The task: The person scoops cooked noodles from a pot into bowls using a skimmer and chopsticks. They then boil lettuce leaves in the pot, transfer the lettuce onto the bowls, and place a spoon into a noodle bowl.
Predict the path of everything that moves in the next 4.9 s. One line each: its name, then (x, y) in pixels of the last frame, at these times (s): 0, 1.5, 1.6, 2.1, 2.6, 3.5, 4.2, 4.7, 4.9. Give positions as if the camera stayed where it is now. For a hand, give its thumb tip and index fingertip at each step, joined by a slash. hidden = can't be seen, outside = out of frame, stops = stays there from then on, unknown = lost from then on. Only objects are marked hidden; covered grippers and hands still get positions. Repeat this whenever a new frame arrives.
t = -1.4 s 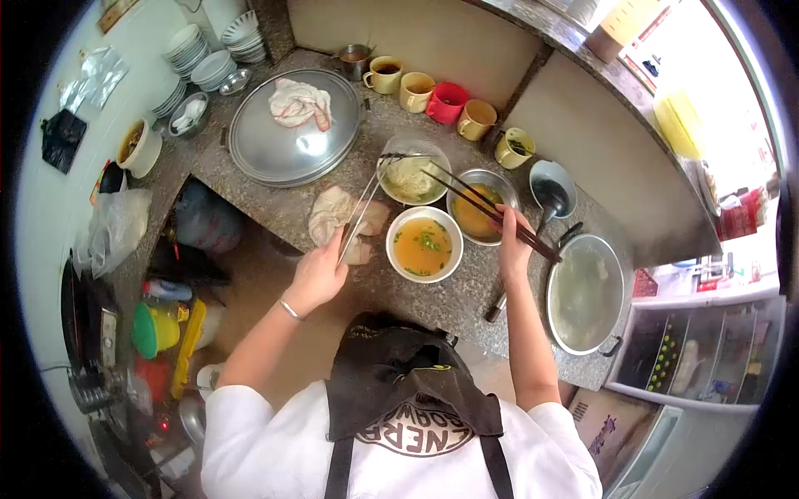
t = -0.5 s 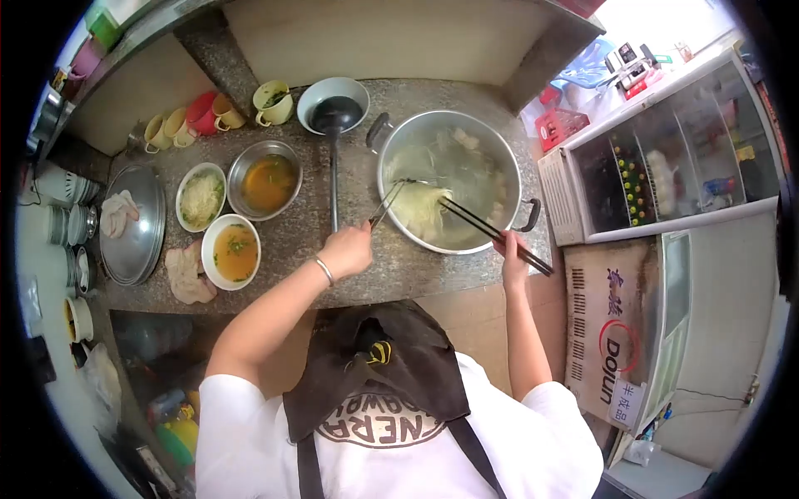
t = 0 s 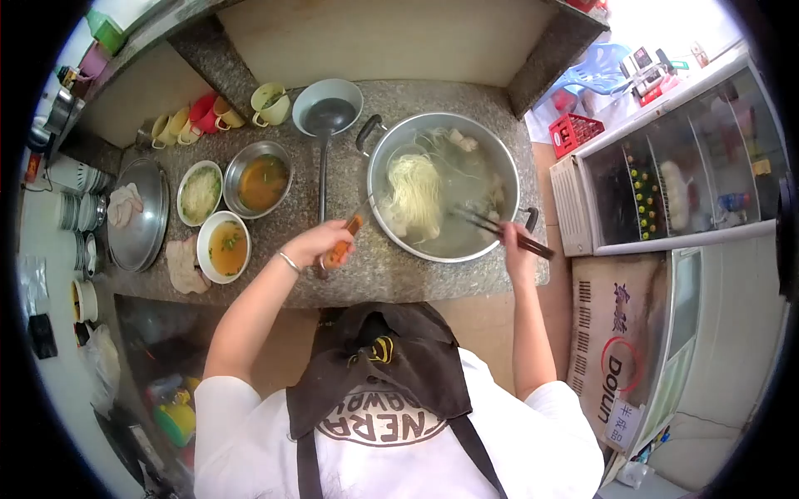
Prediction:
wire skimmer with wooden handle: (383, 202) (381, 210) (386, 216) (410, 216) (396, 221) (399, 224) (377, 255) (371, 259) (367, 258)
pair of long dark chopsticks: (502, 231) (485, 207) (491, 212) (475, 246) (489, 205) (519, 180) (503, 206) (513, 174) (529, 204)
portion of noodles: (415, 196) (403, 192) (410, 190) (416, 169) (406, 170) (404, 187) (410, 202) (389, 214) (401, 208)
left hand: (353, 238)/(356, 236) (358, 245)/(357, 246) (360, 242)/(359, 246) (415, 275)/(416, 261) (404, 286)/(407, 276) (399, 277)/(402, 271) (348, 320)/(362, 306) (356, 319)/(364, 308) (336, 330)/(347, 312)
right hand: (508, 227)/(503, 226) (498, 204)/(492, 203) (501, 208)/(496, 206) (505, 251)/(496, 250) (518, 226)/(508, 218) (575, 220)/(561, 209) (526, 209)/(517, 207) (571, 201)/(560, 195) (563, 206)/(552, 205)

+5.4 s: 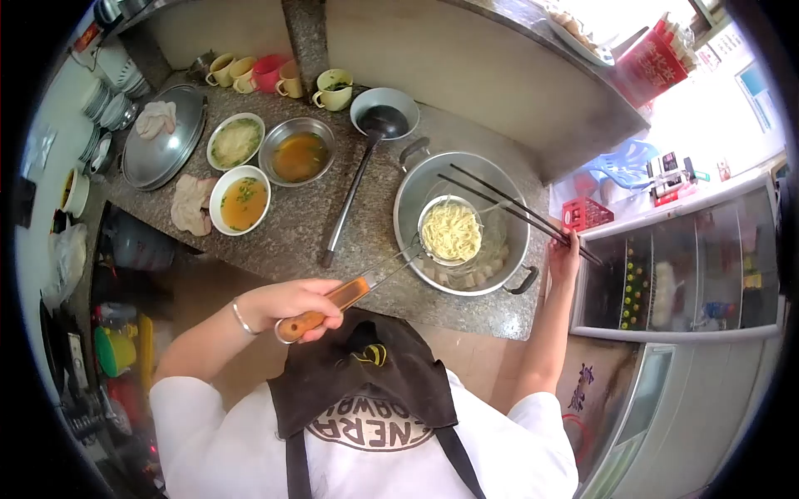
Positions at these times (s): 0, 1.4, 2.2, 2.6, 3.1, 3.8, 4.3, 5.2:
wire skimmer with wooden handle: (406, 259) (210, 173) (216, 165) (213, 162) (201, 159) (141, 190) (158, 166) (331, 152)
pair of long dark chopsticks: (522, 213) (356, 156) (329, 154) (336, 154) (327, 136) (235, 128) (270, 130) (434, 222)
portion of noodles: (451, 232) (284, 145) (299, 157) stops
left hand: (337, 314)/(349, 307) (198, 238)/(207, 223) (200, 231)/(201, 203) (197, 246)/(194, 215) (189, 258)/(182, 224) (151, 276)/(147, 251) (166, 245)/(161, 223) (247, 246)/(261, 213)
right hand: (575, 234)/(566, 232) (406, 158)/(398, 159) (343, 149)/(341, 152) (349, 142)/(346, 148) (359, 121)/(352, 129) (238, 120)/(243, 123) (289, 110)/(283, 120) (435, 222)/(435, 218)

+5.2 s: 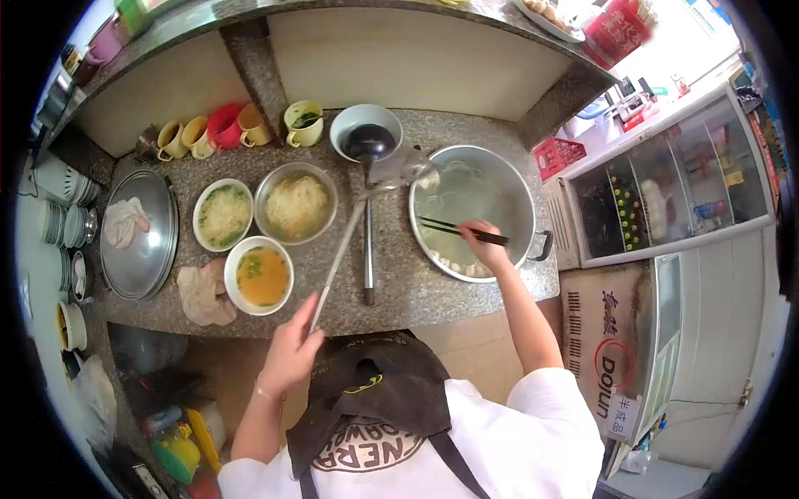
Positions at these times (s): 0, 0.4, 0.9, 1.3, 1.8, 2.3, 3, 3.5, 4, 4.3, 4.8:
wire skimmer with wooden handle: (360, 207) (443, 207) (456, 238) (458, 243) (464, 248) (461, 244) (457, 258) (456, 243) (461, 254) (470, 260) (488, 243)
pair of long dark chopsticks: (463, 231) (518, 220) (527, 249) (558, 226) (543, 251) (544, 223) (543, 255) (528, 264) (540, 256) (574, 261) (521, 262)
portion of noodles: hidden hidden (473, 239) (487, 231) (489, 240) (490, 225) (489, 241) (482, 232) (489, 242) (496, 234) (498, 202)
left hand: (317, 333)/(313, 295) (425, 257)/(421, 232) (433, 259)/(427, 263) (421, 268)/(424, 263) (438, 286)/(433, 277) (437, 284)/(432, 276) (422, 275)/(422, 280) (430, 281)/(426, 275) (431, 275)/(432, 276) (442, 289)/(446, 286) (495, 308)/(489, 293)
right hand: (464, 231)/(463, 227) (512, 219)/(512, 217) (538, 245)/(529, 245) (567, 225)/(563, 224) (551, 250)/(548, 248) (544, 222)/(543, 219) (549, 252)/(546, 250) (531, 262)/(527, 261) (547, 254)/(544, 251) (591, 261)/(586, 260) (535, 268)/(531, 267)

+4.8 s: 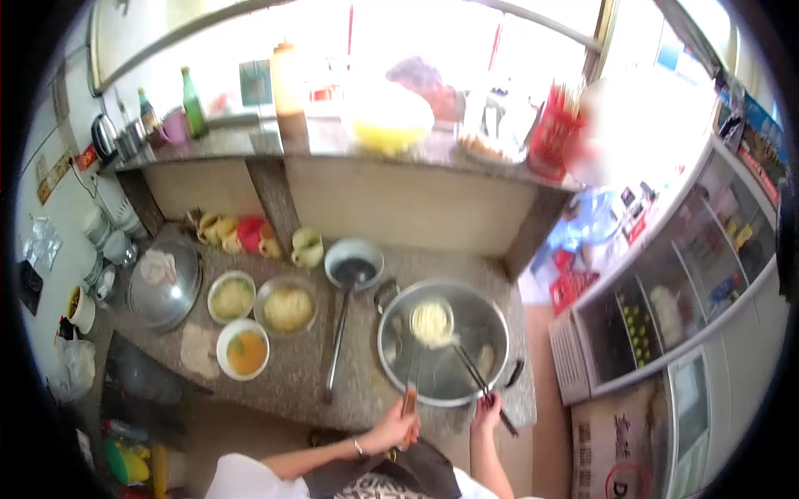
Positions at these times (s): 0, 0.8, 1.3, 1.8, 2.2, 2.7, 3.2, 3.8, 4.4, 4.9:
wire skimmer with wooden handle: (418, 358) (415, 366) (404, 372) (391, 373) (400, 364) (389, 366) (290, 374) (199, 381) (185, 367) (190, 363)
pair of long dark chopsticks: (483, 388) (510, 376) (494, 384) (502, 361) (491, 382) (507, 356) (454, 330) (278, 369) (257, 369) (347, 370)
portion of noodles: (431, 322) (435, 330) (429, 329) (421, 331) (429, 319) (425, 320) (355, 320) (243, 346) stops
left hand: (416, 416)/(417, 404) (400, 412)/(407, 402) (384, 424)/(392, 413) (363, 428)/(374, 413) (385, 421)/(392, 410) (375, 423)/(382, 408) (276, 446)/(288, 424) (206, 450)/(199, 427) (192, 445)/(182, 418) (191, 445)/(182, 420)
right hand: (498, 394)/(495, 393) (538, 379)/(531, 376) (513, 389)/(506, 386) (533, 382)/(525, 378) (515, 390)/(508, 387) (538, 382)/(533, 374) (506, 364)/(498, 357) (297, 364)/(294, 364) (259, 360)/(259, 361) (372, 370)/(365, 369)

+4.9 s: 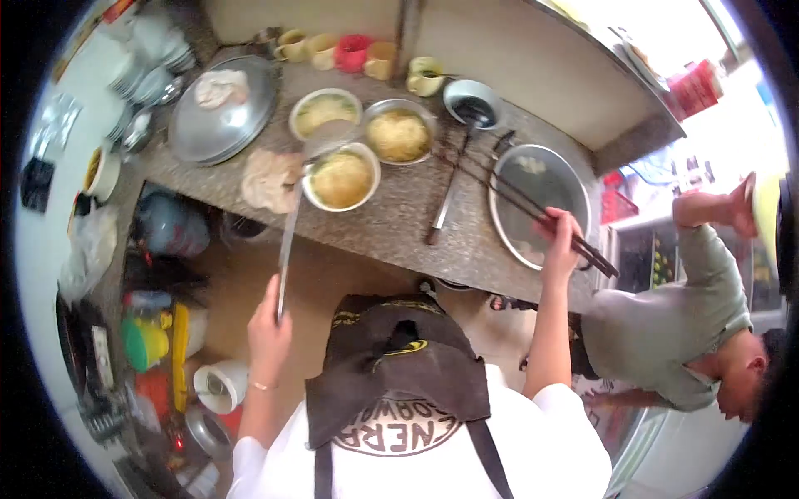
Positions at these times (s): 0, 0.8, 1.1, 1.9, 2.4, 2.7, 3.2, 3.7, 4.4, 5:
wire skimmer with wooden handle: (298, 190) (520, 181) (533, 170) (536, 211) (540, 224) (544, 223) (537, 231) (539, 230) (543, 219) (536, 228)
pair of long dark chopsticks: (531, 210) (580, 237) (554, 223) (583, 236) (605, 243) (609, 233) (602, 256) (604, 259) (600, 269) (627, 256)
left hand: (284, 313)/(275, 278) (488, 284)/(482, 251) (508, 265)/(504, 233) (518, 250)/(518, 226) (523, 255)/(520, 236) (521, 255)/(521, 243) (513, 260)/(512, 244) (513, 257)/(514, 238) (513, 244)/(513, 229) (501, 252)/(498, 244)
right hand: (565, 215)/(549, 212) (572, 232)/(569, 232) (548, 217)/(546, 216) (582, 232)/(579, 231) (611, 243)/(607, 241) (614, 235)/(611, 233) (606, 256)/(603, 256) (604, 253)/(601, 253) (598, 262)/(596, 260) (642, 262)/(635, 260)

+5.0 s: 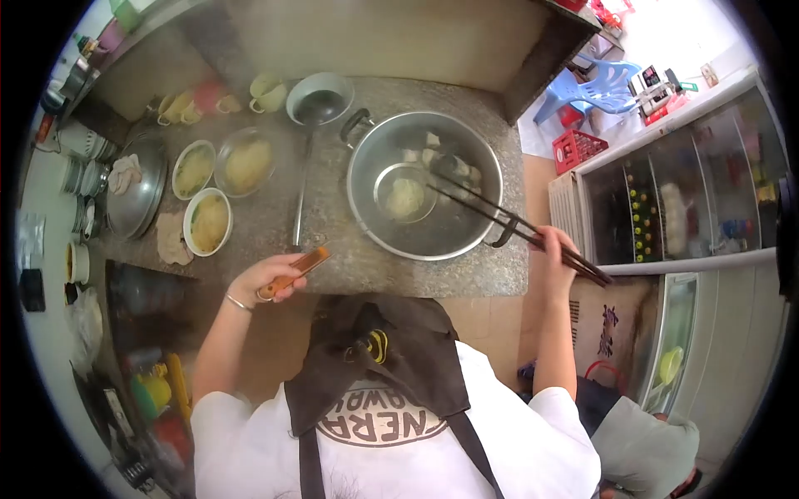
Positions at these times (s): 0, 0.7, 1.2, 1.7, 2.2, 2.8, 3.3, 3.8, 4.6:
wire skimmer with wooden handle: (360, 227) (228, 236) (136, 280) (136, 275) (141, 269) (140, 262) (130, 281) (124, 291) (135, 261)
pair of long dark chopsticks: (522, 228) (407, 173) (224, 242) (218, 226) (251, 184) (233, 170) (199, 167) (227, 163) (186, 165)
portion of noodles: (247, 165) (247, 165) (247, 165) (247, 165) (247, 165) (233, 171) (241, 168) stops
small clump of noodles: (404, 197) (248, 186) (139, 258) hidden hidden hidden hidden hidden hidden
left hand: (299, 272)/(315, 258) (208, 329)/(218, 299) (157, 358)/(145, 332) (158, 356)/(147, 330) (159, 357)/(149, 332) (162, 362)/(152, 338) (160, 376)/(150, 352) (156, 382)/(146, 361) (154, 356)/(146, 333)
right hand: (551, 231)/(540, 230) (486, 209)/(473, 196) (232, 233)/(234, 232) (219, 219)/(223, 218) (254, 176)/(256, 178) (235, 163)/(238, 163) (201, 160)/(206, 160) (243, 153)/(243, 155) (188, 151)/(190, 153)

